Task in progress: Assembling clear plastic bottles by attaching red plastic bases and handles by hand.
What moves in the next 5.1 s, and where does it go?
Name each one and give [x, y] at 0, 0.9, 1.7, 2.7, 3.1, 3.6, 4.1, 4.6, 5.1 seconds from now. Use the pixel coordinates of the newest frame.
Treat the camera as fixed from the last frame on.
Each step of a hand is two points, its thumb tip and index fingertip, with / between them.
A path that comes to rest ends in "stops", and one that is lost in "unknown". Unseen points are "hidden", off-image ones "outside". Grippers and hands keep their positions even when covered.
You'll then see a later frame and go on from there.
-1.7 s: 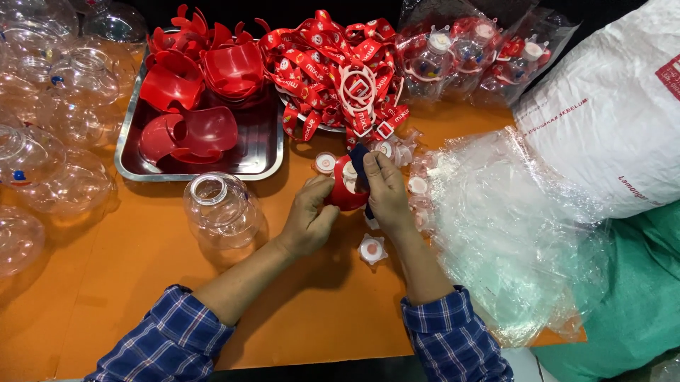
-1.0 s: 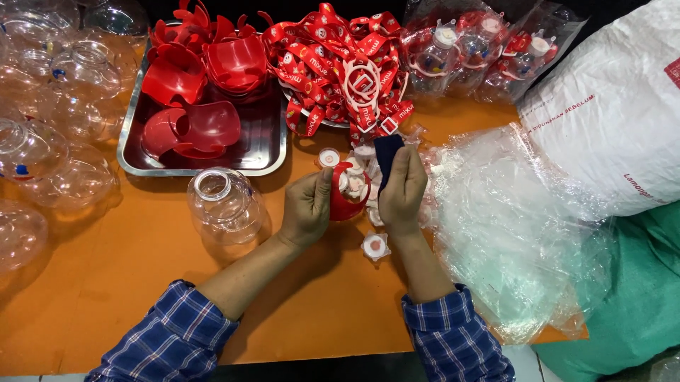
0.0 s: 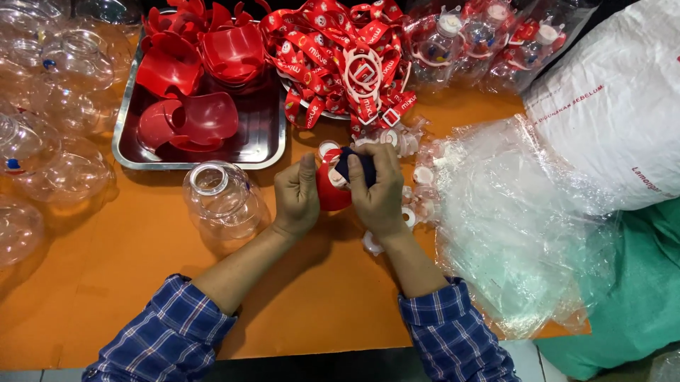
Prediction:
red curved plastic bottle base: [333, 187] [335, 182] [340, 186] [339, 192] [337, 188] [327, 170] [323, 184] [328, 181] [309, 193]
dark blue cloth: [357, 168] [354, 180] [366, 168] [360, 158] [360, 156] [355, 168] [327, 190] [308, 192] [307, 183]
left hand: [306, 156]/[315, 194] [330, 157]/[325, 193] [333, 162]/[325, 198] [325, 154]/[324, 188] [313, 148]/[323, 172] [338, 174]/[328, 152] [299, 160]/[331, 161] [298, 154]/[331, 165] [286, 153]/[317, 178]
right hand: [355, 155]/[357, 154] [346, 178]/[343, 167] [361, 159]/[365, 153] [367, 163]/[371, 157] [355, 161]/[369, 152] [353, 165]/[358, 161] [314, 188]/[317, 180] [314, 189]/[318, 184] [315, 178]/[315, 177]

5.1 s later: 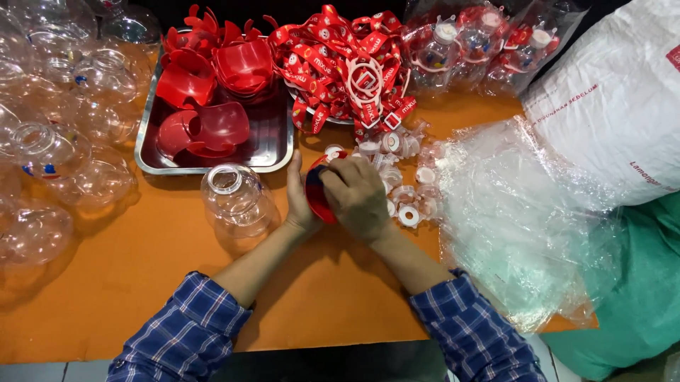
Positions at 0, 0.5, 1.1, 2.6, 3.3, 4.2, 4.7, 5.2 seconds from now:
red curved plastic bottle base: [319, 191] [322, 190] [327, 191] [329, 185] [332, 187] [326, 180] stops
dark blue cloth: [317, 180] [337, 167] [328, 187] [337, 178] [351, 167] [344, 189] [326, 191] [331, 174]
left hand: [296, 155]/[326, 177] [301, 149]/[333, 171] [310, 153]/[352, 165] [308, 151]/[339, 167] [313, 150]/[345, 165] [304, 146]/[341, 161] [298, 149]/[332, 161] [302, 148]/[340, 154]
right hand: [324, 176]/[324, 175] [335, 171]/[338, 168] [329, 177]/[333, 172] [339, 182]/[334, 175] [352, 164]/[352, 160] [358, 182]/[355, 186] [338, 196]/[332, 192] [343, 188]/[337, 172]

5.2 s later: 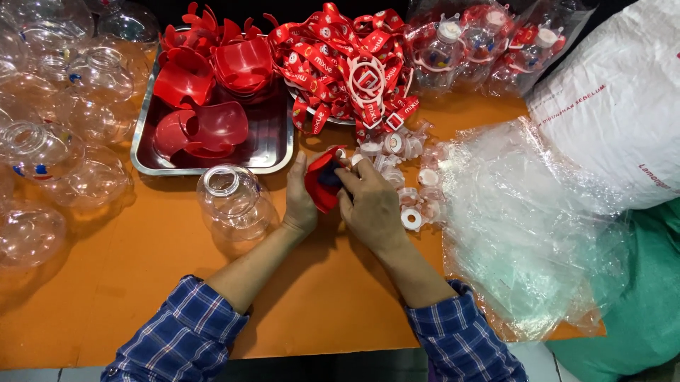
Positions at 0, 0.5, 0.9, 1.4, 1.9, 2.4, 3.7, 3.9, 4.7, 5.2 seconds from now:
red curved plastic bottle base: [323, 180] [323, 180] [328, 181] [326, 181] [325, 184] [329, 184] [331, 183] [332, 194] [326, 190] [334, 193]
dark blue cloth: [330, 176] [331, 177] [355, 172] [341, 205] [339, 186] [360, 179] [330, 200] [330, 199] [330, 204] [352, 230]
left hand: [301, 149]/[340, 155] [302, 154]/[340, 149] [298, 152]/[339, 153] [302, 153]/[340, 155] [305, 152]/[339, 150] [311, 155]/[341, 156] [325, 162]/[349, 169] [320, 167]/[335, 176] [316, 164]/[337, 168] [325, 170]/[349, 171]
right hand: [343, 190]/[336, 173] [343, 192]/[334, 177] [360, 179]/[350, 167] [343, 211]/[330, 206] [344, 190]/[335, 177] [362, 184]/[352, 178] [323, 199]/[314, 189] [335, 182]/[334, 178] [331, 214]/[327, 200] [344, 233]/[333, 229]

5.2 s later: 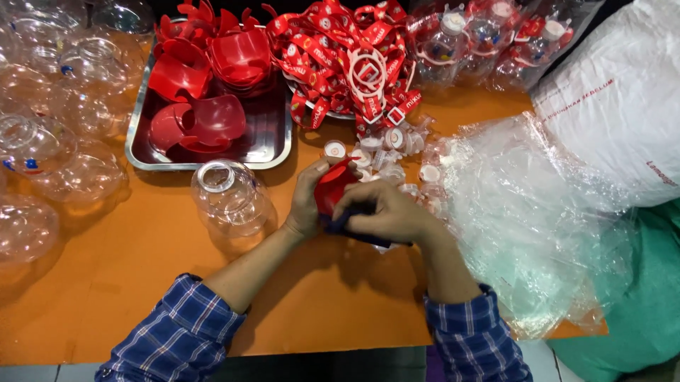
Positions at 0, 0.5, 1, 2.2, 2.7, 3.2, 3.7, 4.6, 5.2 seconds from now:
red curved plastic bottle base: [335, 188] [336, 194] [322, 215] [293, 245] [284, 243] [280, 236] [287, 239] [283, 227] [276, 221]
dark blue cloth: [353, 225] [360, 201] [338, 197] [354, 201] stops
clear plastic bottle: [231, 197] [231, 197] [231, 197] [250, 203] [249, 205] [258, 196] [267, 209] [280, 211] [273, 216]
left hand: [326, 164]/[350, 165] [337, 204]/[331, 176] [309, 225]/[304, 195] [257, 227]/[207, 174] [247, 246]/[215, 166] [279, 237]/[240, 185] [269, 227]/[258, 188] [292, 242]/[258, 193] [294, 246]/[263, 197]
right hand: [345, 228]/[334, 224] [349, 185]/[349, 174] [334, 197]/[330, 193] [317, 212]/[314, 247] [304, 213]/[304, 246] [300, 211]/[296, 237] [302, 206]/[299, 233] [266, 247]/[295, 194] [284, 243]/[291, 187]

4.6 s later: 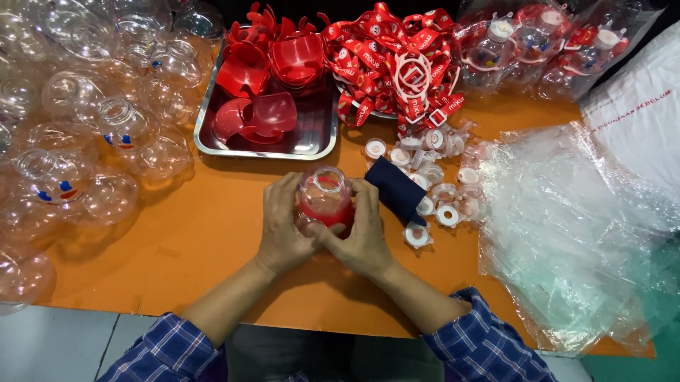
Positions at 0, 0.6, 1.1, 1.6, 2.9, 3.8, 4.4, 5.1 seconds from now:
red curved plastic bottle base: [325, 212] [319, 205] [318, 191] [321, 188] [332, 162] stops
dark blue cloth: [395, 190] [395, 190] [395, 190] [395, 190] [393, 171] [412, 168] stops
clear plastic bottle: [324, 197] [317, 201] [317, 191] [320, 191] [338, 156] stops
red lanyard with pale ring: hidden hidden hidden hidden hidden [406, 74] outside [420, 201]
left hand: [333, 225]/[307, 178] [335, 228]/[311, 182] [335, 231]/[304, 169] [331, 226]/[300, 167] [286, 194]/[285, 157] [378, 94]/[377, 82] outside [394, 169]/[397, 189]
right hand: [310, 226]/[339, 182] [327, 223]/[337, 173] [326, 212]/[339, 172] [323, 219]/[338, 170] [377, 176]/[381, 164] [401, 89]/[409, 88] outside [465, 173]/[446, 170]

